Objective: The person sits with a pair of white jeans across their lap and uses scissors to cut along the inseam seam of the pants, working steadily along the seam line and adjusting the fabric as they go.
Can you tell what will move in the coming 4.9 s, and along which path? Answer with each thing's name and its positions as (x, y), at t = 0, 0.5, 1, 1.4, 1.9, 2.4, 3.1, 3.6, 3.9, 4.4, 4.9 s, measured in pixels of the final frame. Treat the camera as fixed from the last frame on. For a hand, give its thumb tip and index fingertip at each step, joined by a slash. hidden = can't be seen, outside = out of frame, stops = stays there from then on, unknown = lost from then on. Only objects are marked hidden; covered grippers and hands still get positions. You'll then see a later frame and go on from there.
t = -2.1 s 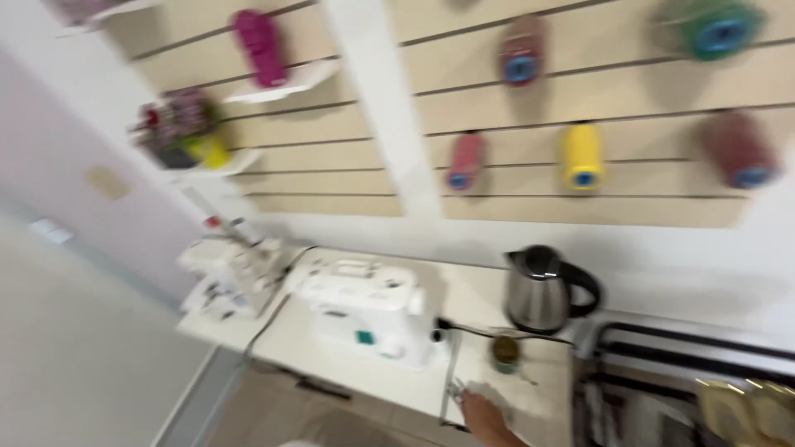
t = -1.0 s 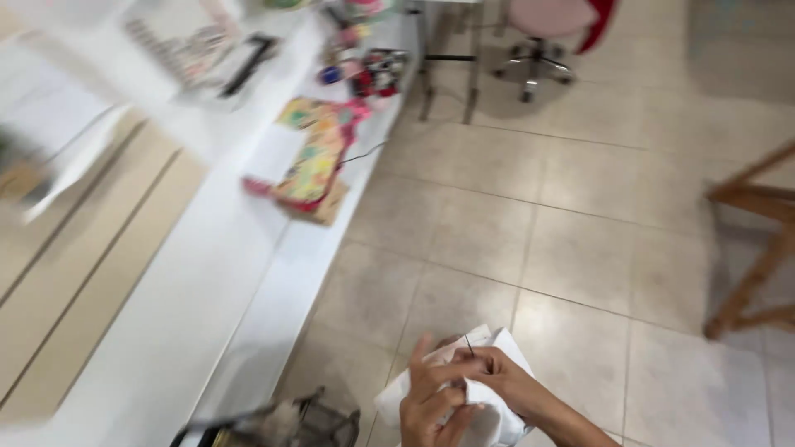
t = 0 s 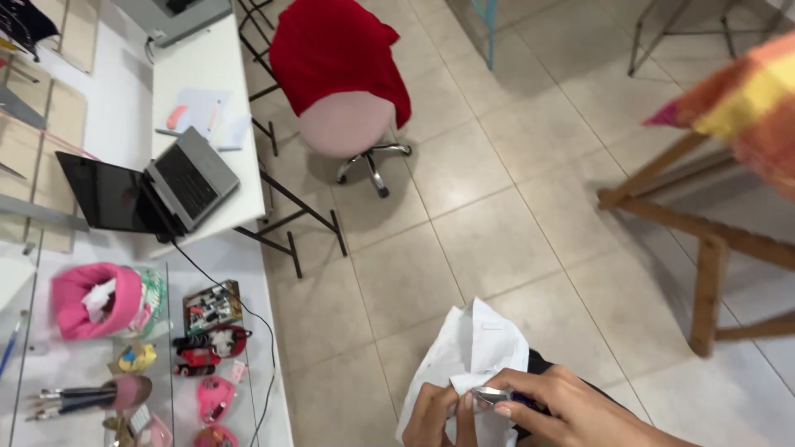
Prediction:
white jeans: (470, 358) (361, 161) (263, 37) (224, 49) (240, 55) (234, 83) (335, 148) (316, 101) (310, 81) (312, 65) (318, 84)
small dark thread scissors: (503, 397) (381, 159) (296, 45) (245, 28) (259, 33) (253, 80) (316, 133) (306, 93) (299, 71) (295, 56) (303, 77)
left hand: (462, 391)/(477, 396) (359, 169)/(362, 170) (272, 35)/(280, 54) (238, 45)/(243, 42) (245, 40)/(248, 35) (227, 59)/(245, 60) (317, 134)/(318, 133) (308, 89)/(308, 86) (307, 71)/(305, 69) (308, 57)/(302, 52) (313, 77)/(310, 78)
right hand: (492, 405)/(476, 412) (371, 159)/(371, 177) (286, 41)/(296, 63) (238, 25)/(251, 46) (254, 32)/(272, 41) (258, 76)/(263, 80) (320, 131)/(323, 127) (307, 91)/(312, 92) (300, 67)/(306, 70) (297, 51)/(304, 57) (306, 76)/(310, 78)

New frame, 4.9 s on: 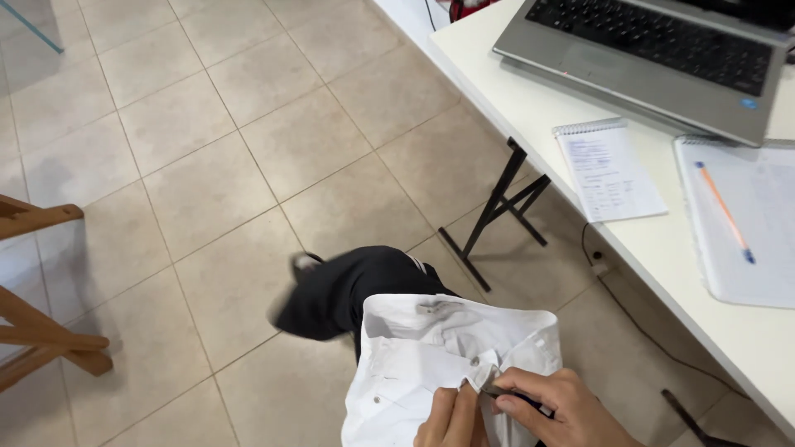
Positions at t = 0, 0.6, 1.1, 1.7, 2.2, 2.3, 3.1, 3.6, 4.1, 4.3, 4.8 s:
white jeans: (445, 366) (438, 332) (441, 332) (439, 338) (441, 337) (440, 337) (441, 330) (442, 324) (443, 319) (446, 320) (445, 328)
small dark thread scissors: (513, 396) (485, 353) (487, 352) (482, 355) (484, 359) (493, 360) (490, 341) (490, 344) (529, 376) (506, 385) (504, 391)
left hand: (468, 389)/(481, 389) (453, 342)/(458, 345) (458, 344)/(466, 345) (455, 351)/(463, 349) (459, 349)/(464, 347) (456, 353)/(464, 344) (463, 343)/(469, 347) (461, 341)/(457, 356) (472, 336)/(468, 341) (476, 339)/(475, 340) (471, 345)/(472, 353)
right hand: (497, 396)/(492, 405) (474, 353)/(471, 372) (473, 351)/(466, 367) (478, 354)/(480, 378) (479, 358)/(484, 386) (478, 366)/(486, 382) (473, 345)/(472, 333) (469, 339)/(466, 335) (504, 375)/(496, 380) (500, 387)/(486, 399) (497, 394)/(495, 401)

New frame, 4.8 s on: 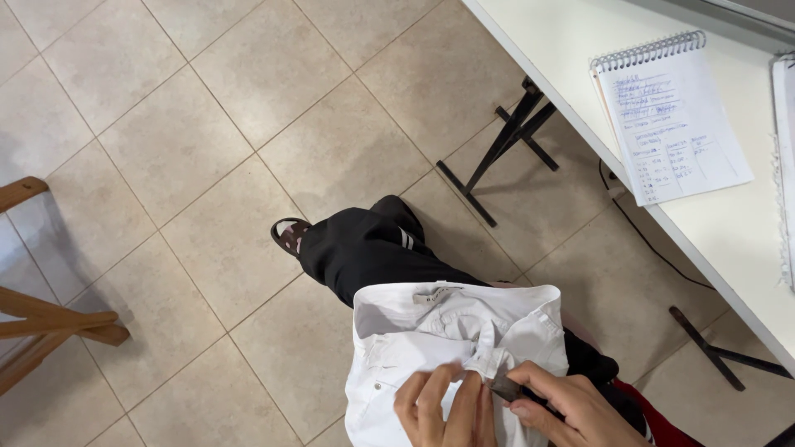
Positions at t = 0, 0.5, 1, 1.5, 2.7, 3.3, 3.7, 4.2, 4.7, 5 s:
white jeans: (447, 349) (448, 351) (450, 351) (449, 352) (445, 349) (443, 352) (456, 355) (429, 335) (407, 296) (381, 298)
small dark thread scissors: (518, 392) (519, 392) (515, 391) (518, 397) (519, 377) (523, 384) (513, 383) (523, 290) (287, 279) (491, 295)
left hand: (479, 372)/(481, 377) (482, 372)/(487, 383) (485, 374)/(492, 381) (478, 379)/(492, 389) (486, 381)/(494, 381) (472, 387)/(482, 379) (441, 401)/(432, 378) unknown
right hand: (511, 400)/(507, 401) (507, 393)/(514, 409) (507, 392)/(523, 415) (509, 400)/(515, 419) (497, 366)/(501, 377) (481, 398)/(475, 362) (481, 407)/(482, 386) (501, 307)/(501, 300) (298, 270)/(297, 268) (457, 294)/(466, 325)

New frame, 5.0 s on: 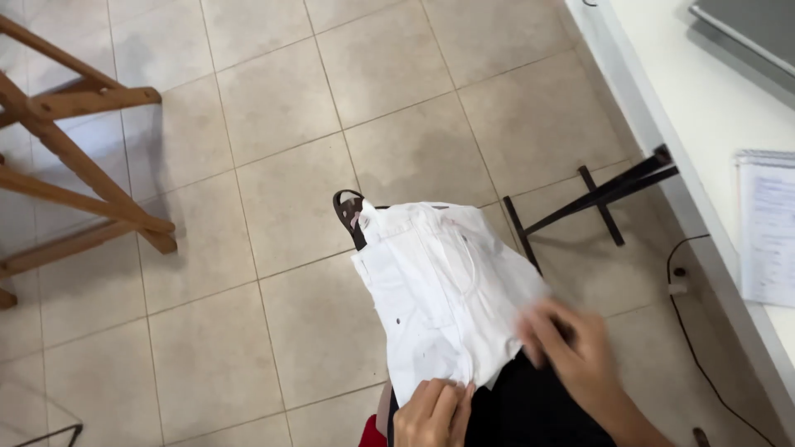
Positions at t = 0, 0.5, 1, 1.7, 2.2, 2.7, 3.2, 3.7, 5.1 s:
white jeans: (445, 296) (453, 297) (463, 295) (460, 295) (461, 295) (459, 293) (460, 292) (456, 294) (455, 295)
small dark thread scissors: (559, 329) (541, 396) (604, 446) (548, 443) (543, 442) (541, 445) outside (535, 445) (551, 410)
left hand: (469, 380)/(456, 406) (495, 392)/(492, 394) (524, 401)/(529, 401) (521, 405)/(525, 405) (520, 408)/(523, 404) (517, 407)/(523, 408) (513, 412)/(520, 415) (511, 413)/(518, 417) (506, 402)/(507, 414)
right hand: (526, 317)/(523, 348) (507, 390)/(507, 404) (618, 437)/outside (547, 437)/outside (543, 435)/outside (543, 443)/outside (535, 443)/outside (531, 441)/outside (522, 401)/(522, 416)

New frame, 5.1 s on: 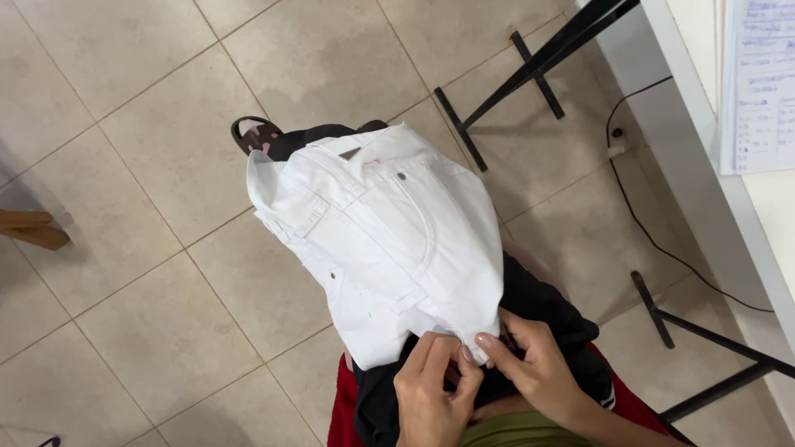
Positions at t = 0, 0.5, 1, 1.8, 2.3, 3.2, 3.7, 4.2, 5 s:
small dark thread scissors: (509, 339) (508, 367) (498, 370) (493, 370) (489, 370) (482, 365) (483, 369) (479, 367) (474, 362)
left hand: (461, 348)/(464, 360) (469, 343)/(477, 348) (469, 351)/(477, 352) (466, 356)/(474, 354) (466, 357)/(474, 357) (463, 359)/(473, 362) (465, 360)/(475, 357) (466, 360)/(474, 364) (465, 362)/(473, 365)
right hand: (479, 338)/(481, 351) (508, 378)/(489, 398) (500, 366)/(494, 394) (499, 364)/(501, 402) (499, 367)/(480, 394) (489, 364)/(496, 399) (487, 356)/(485, 391) (484, 355)/(482, 389) (480, 358)/(490, 389)

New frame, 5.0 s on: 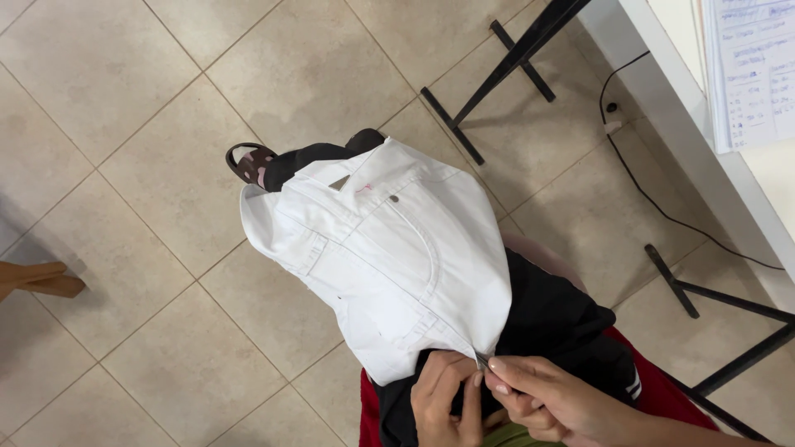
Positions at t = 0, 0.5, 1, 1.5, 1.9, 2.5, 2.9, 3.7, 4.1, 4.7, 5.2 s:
small dark thread scissors: (488, 365) (504, 336) (508, 331) (519, 306) (505, 365) (491, 362) (492, 364) (487, 362) stops
left hand: (477, 370)/(485, 372) (463, 362)/(467, 379) (457, 335)/(460, 346) (470, 345)/(479, 351) (478, 352)/(484, 348) (474, 360)/(481, 352) (475, 363)/(481, 357) (472, 363)/(483, 357) (472, 361)/(482, 354) (474, 364)/(483, 361) (471, 362)/(482, 363)
right hand: (494, 361)/(508, 391) (463, 342)/(462, 338) (474, 332)/(469, 332) (527, 321)/(511, 336) (507, 358)/(502, 397) (492, 356)/(497, 390) (497, 357)/(506, 397) (491, 358)/(506, 395) (491, 361)/(506, 397) (494, 360)/(505, 397) (490, 354)/(502, 393)

